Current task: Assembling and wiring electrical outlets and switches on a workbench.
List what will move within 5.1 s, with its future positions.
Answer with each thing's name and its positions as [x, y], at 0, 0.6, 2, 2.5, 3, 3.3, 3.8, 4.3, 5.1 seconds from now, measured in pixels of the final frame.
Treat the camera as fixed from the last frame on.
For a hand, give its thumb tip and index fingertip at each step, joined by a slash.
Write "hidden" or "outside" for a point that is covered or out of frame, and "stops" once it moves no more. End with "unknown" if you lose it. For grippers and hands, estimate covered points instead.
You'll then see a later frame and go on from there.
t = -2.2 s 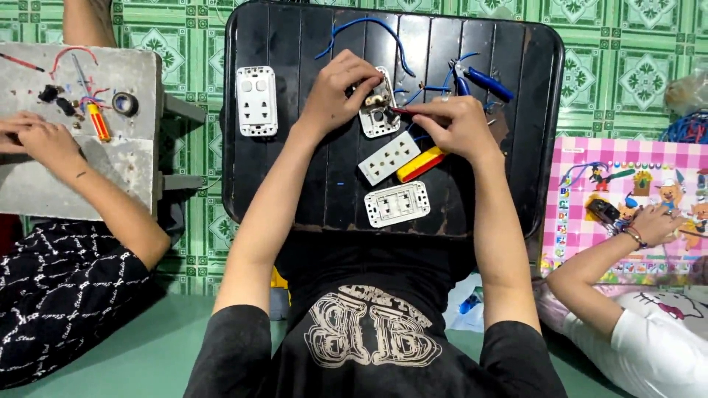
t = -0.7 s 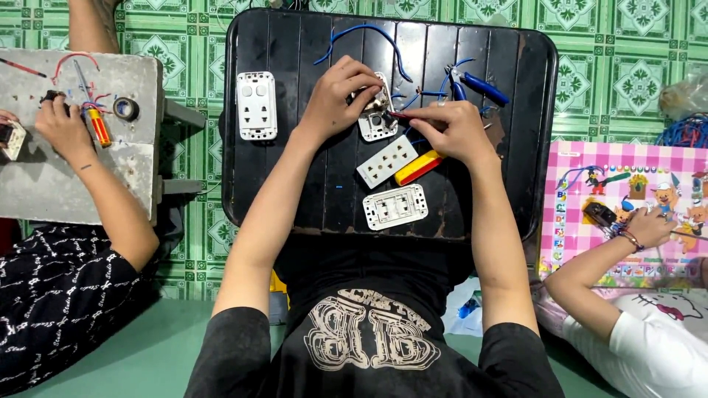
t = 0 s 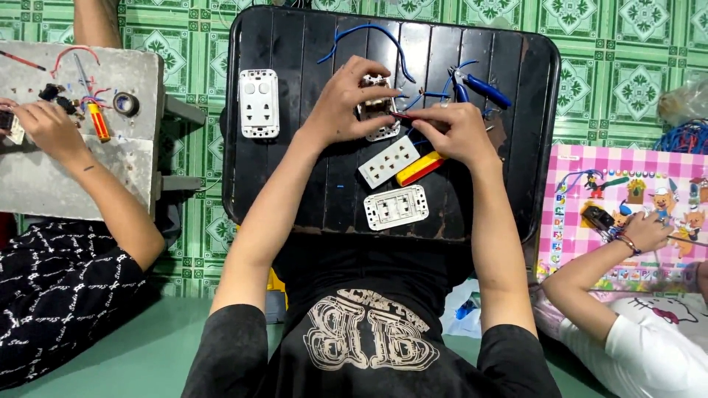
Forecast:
thin red tester screwdriver: [416, 115] [421, 115] [424, 99] [422, 113] [417, 118] [417, 119] [416, 117] [414, 100] hidden
dark brown socket module: [375, 95] [378, 104] [373, 99] [372, 57] [371, 10] [371, 10] hidden hidden hidden
left hand: [397, 118]/[399, 94] [395, 121]/[396, 102] [393, 91]/[388, 81] [401, 114]/[399, 105] [400, 96]/[397, 88] [270, 21]/[272, 36] [221, 117]/[222, 104] [221, 103]/[232, 94] outside/[302, 19]
right hand: [414, 121]/[406, 114] [424, 119]/[421, 114] [431, 101]/[429, 97] [411, 117]/[405, 101] [404, 118]/[402, 109] [403, 116]/[408, 108] [401, 113]/[398, 102] [402, 103]/[397, 91] [469, 68]/[476, 57]

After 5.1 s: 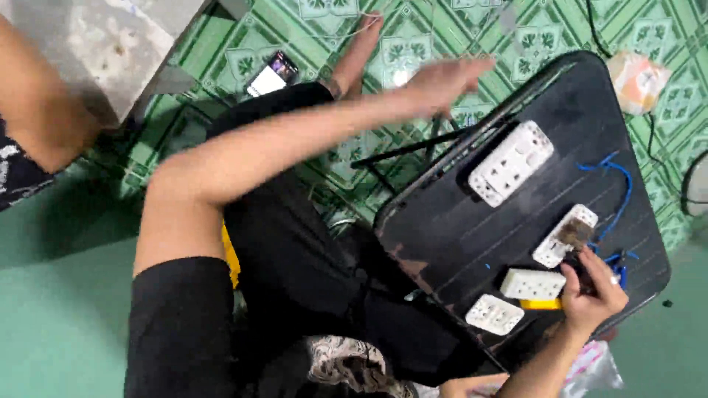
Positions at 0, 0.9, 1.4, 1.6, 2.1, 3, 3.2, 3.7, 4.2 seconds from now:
thin red tester screwdriver: hidden hidden hidden hidden hidden [601, 270] [572, 270] [492, 241] hidden
dark brown socket module: hidden [433, 120] [419, 89] [448, 102] [606, 174] [439, 228] stops
left hand: [492, 55]/[484, 94] [423, 124]/[438, 126] [393, 16]/[399, 1] [406, 103]/[406, 95] [575, 185]/[631, 155] [445, 154]/[432, 138] [384, 149]/[361, 139] [251, 114]/[233, 124] [262, 134]/[233, 127]
right hand: [567, 259]/[580, 254] [583, 292]/[598, 291] [586, 287]/[601, 285] [576, 264]/[591, 260] [571, 229]/[585, 223] [581, 251]/[597, 249] [548, 248]/[561, 243] [478, 226]/[499, 198] [473, 249]/[486, 223]

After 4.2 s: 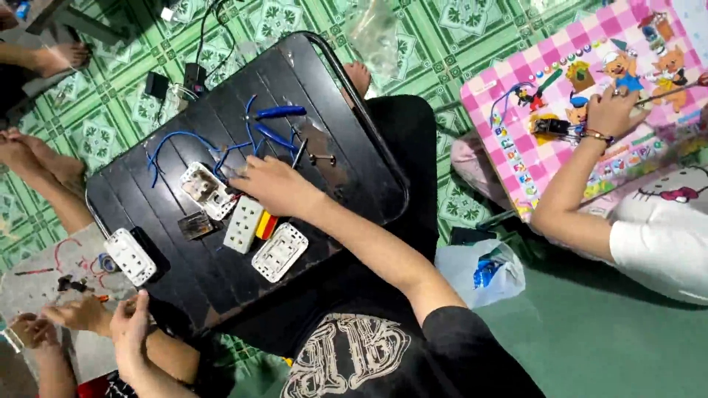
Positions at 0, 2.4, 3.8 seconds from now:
clear plastic bag: [373, 40] [387, 31] hidden
left hand: [142, 289]/[144, 299] [136, 307]/[142, 304] [152, 270]/[136, 273]
right hand: [267, 190]/[232, 179] [402, 49]/[396, 43] [350, 135]/[352, 97]

